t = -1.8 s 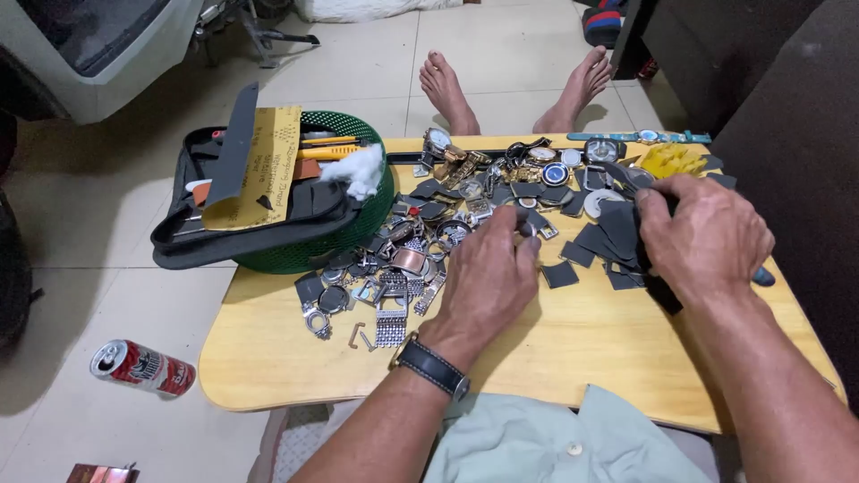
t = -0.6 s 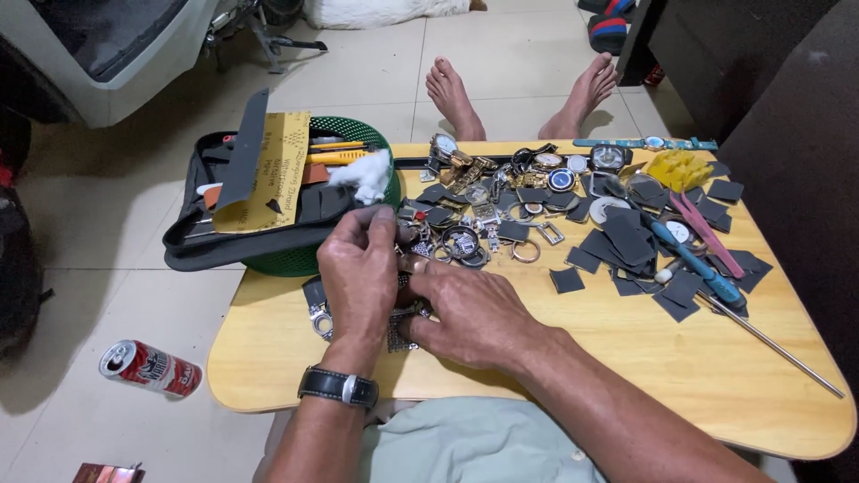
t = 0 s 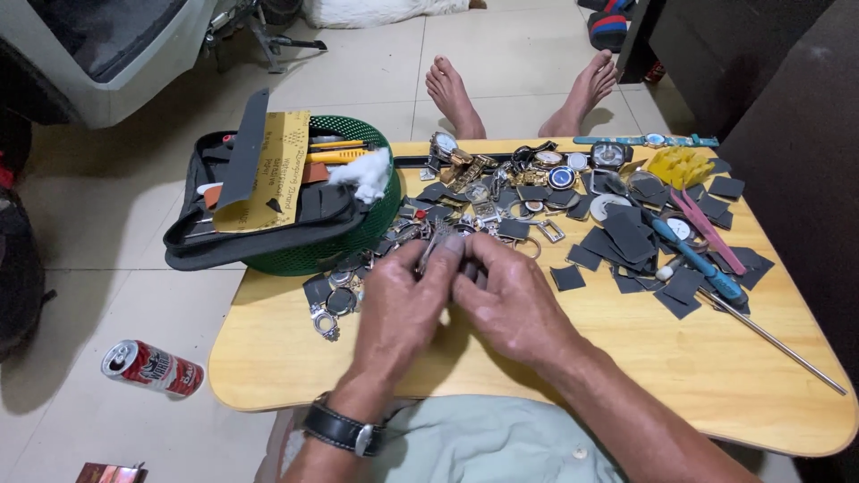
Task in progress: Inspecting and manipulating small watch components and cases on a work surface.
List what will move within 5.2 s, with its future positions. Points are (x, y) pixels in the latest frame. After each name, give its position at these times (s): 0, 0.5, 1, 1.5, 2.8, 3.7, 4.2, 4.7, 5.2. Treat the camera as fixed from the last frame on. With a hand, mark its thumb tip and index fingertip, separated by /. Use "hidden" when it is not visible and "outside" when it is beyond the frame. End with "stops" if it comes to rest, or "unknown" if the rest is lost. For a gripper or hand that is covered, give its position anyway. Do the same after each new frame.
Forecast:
silver metal watch bracelet: (440, 244) (497, 251) (500, 248) (514, 261) (515, 265) (519, 266) (509, 252) (533, 257) (529, 264)
yellow plastic watch band holder: (679, 168) (679, 168) (679, 168) (679, 168) (679, 168) (666, 162) (540, 266) (554, 278) (550, 281)
small metal pin punch: hidden hidden (559, 231) (593, 243) (547, 256) (708, 152) (660, 184) (589, 231) (606, 228)
left hand: (460, 244)/(458, 267) (500, 259)/(508, 254) (505, 253)/(506, 250) (523, 267)/(524, 258) (517, 270)/(525, 256) (530, 274)/(524, 268) (518, 255)/(516, 248) (536, 255)/(539, 252) (531, 263)/(534, 261)
right hand: (449, 284)/(441, 274) (543, 229)/(541, 220) (577, 243)/(570, 240) (604, 263)/(603, 243) (574, 242)/(570, 244) (658, 172)/(704, 164) (525, 294)/(550, 245) (581, 244)/(610, 193) (597, 239)/(619, 208)

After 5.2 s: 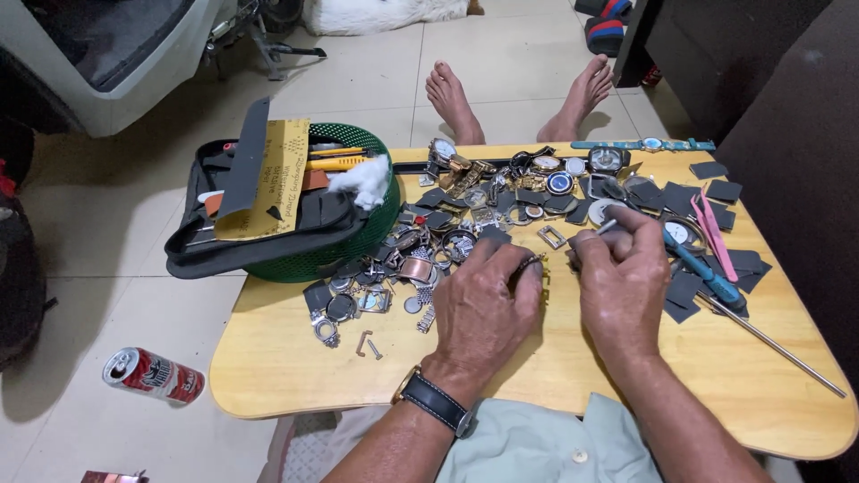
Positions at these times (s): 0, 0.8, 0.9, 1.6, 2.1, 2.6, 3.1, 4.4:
small metal pin punch: (601, 229) (576, 239) (576, 239) (576, 238) (576, 238) (579, 239) stops
right hand: (592, 240)/(614, 210) (572, 239)/(588, 216) (572, 239)/(588, 216) (574, 241)/(589, 217) (569, 240)/(585, 218) (572, 237)/(590, 217) (581, 240)/(601, 213) (579, 237)/(593, 231)

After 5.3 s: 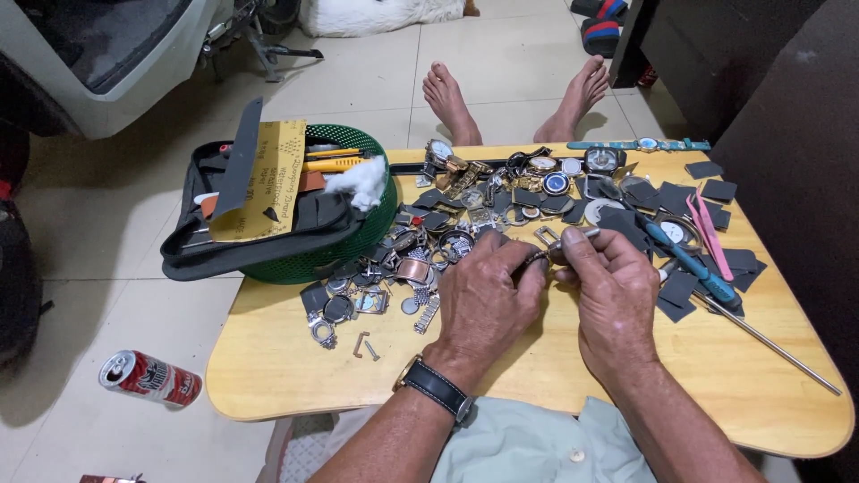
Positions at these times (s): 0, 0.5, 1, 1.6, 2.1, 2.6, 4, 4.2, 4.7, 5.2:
small metal pin punch: (577, 239) (576, 238) (577, 239) (577, 239) (576, 239) (576, 239) (597, 238) (598, 239) (586, 240) (578, 240)
left hand: (531, 265)/(538, 261) (532, 264)/(540, 262) (533, 264)/(539, 262) (532, 266)/(538, 262) (533, 267)/(538, 261) (531, 266)/(537, 263) (533, 249)/(536, 245) (546, 252)/(550, 248) (545, 262)/(546, 257) (543, 266)/(548, 252)
right hand: (566, 232)/(566, 238) (564, 235)/(565, 238) (567, 234)/(566, 238) (567, 234)/(566, 237) (567, 234)/(566, 239) (565, 233)/(565, 238) (593, 230)/(588, 233) (597, 231)/(593, 230) (593, 227)/(584, 237) (586, 227)/(573, 239)

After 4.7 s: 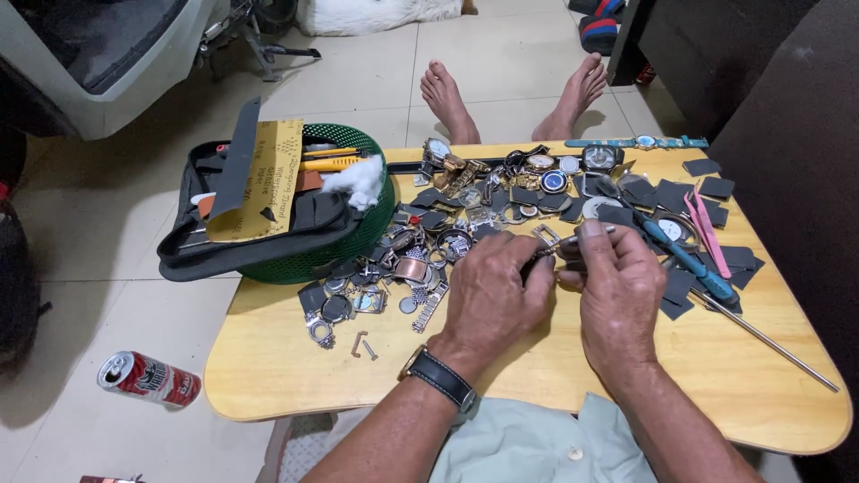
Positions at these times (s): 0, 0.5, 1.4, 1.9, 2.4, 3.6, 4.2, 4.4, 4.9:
small metal pin punch: (584, 237) (575, 237) (574, 238) (574, 238) (579, 237) (563, 253) (574, 242) stops
right hand: (590, 224)/(582, 235) (584, 225)/(571, 236) (583, 226)/(573, 235) (585, 226)/(574, 236) (591, 225)/(582, 234) (569, 236)/(558, 256) (575, 236)/(585, 217) (572, 233)/(577, 219) (575, 233)/(585, 226)

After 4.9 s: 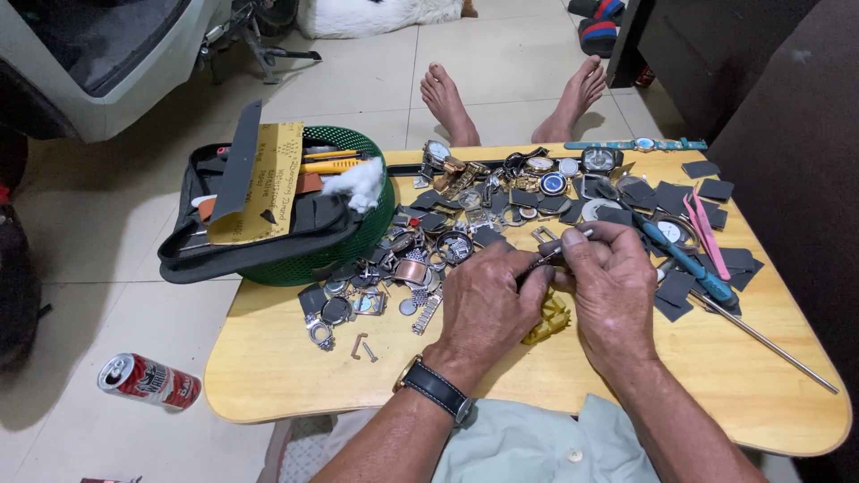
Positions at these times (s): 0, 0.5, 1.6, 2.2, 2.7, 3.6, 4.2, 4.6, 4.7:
silver metal watch bracelet: (532, 267) (531, 269) (525, 278) (526, 274) (518, 249) (508, 251) (514, 254) (529, 262) (528, 264)
yellow plastic watch band holder: (550, 318) (550, 318) (550, 318) (550, 318) (550, 318) (550, 318) (533, 311) (543, 309) (544, 309)
small metal pin punch: (566, 246) (566, 246) (546, 241) (550, 238) (551, 263) (555, 267) (559, 277) (566, 266) (573, 258)
left hand: (537, 272)/(542, 267) (539, 276)/(541, 269) (534, 268)/(526, 291) (535, 266)/(526, 289) (529, 239)/(524, 244) (523, 236)/(516, 239) (520, 245)/(519, 250) (537, 262)/(531, 255) (534, 263)/(535, 254)
right hand: (574, 235)/(584, 228) (575, 238)/(585, 231) (532, 239)/(545, 245) (541, 236)/(541, 243) (541, 261)/(531, 248) (548, 267)/(537, 250) (558, 278)/(553, 243) (573, 268)/(565, 236) (582, 269)/(570, 229)

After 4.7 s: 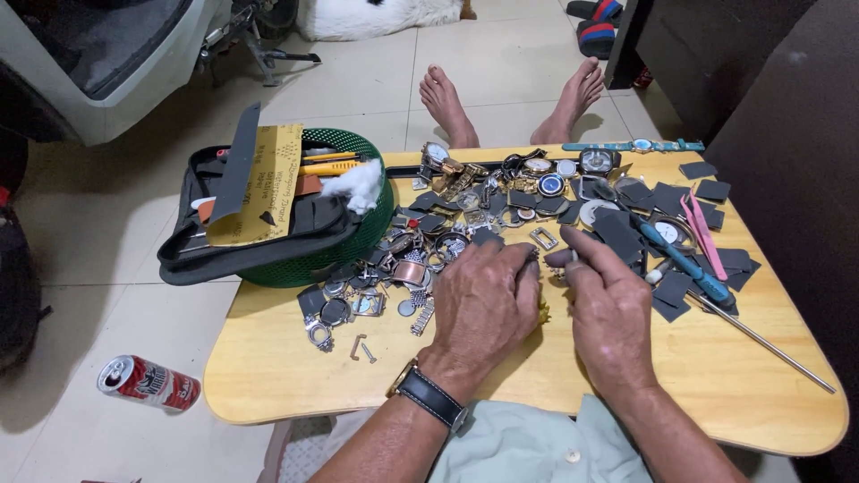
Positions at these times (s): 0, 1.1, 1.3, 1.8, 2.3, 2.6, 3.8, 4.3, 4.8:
small metal pin punch: (570, 258) (568, 249) (567, 248) (567, 247) (557, 242) (567, 246) (569, 246) (557, 233) (550, 238)
left hand: (532, 263)/(532, 254) (531, 268)/(534, 263) (532, 269)/(533, 262) (531, 271)/(533, 264) (532, 273)/(535, 267) (530, 272)/(535, 265) (532, 273)/(535, 271) (529, 263)/(533, 266) (527, 263)/(526, 282)
right hand: (579, 269)/(567, 229) (580, 234)/(587, 236) (577, 235)/(585, 235) (573, 237)/(584, 234) (542, 236)/(561, 241) (579, 224)/(589, 232) (566, 230)/(581, 234) (536, 227)/(555, 235) (526, 231)/(544, 249)

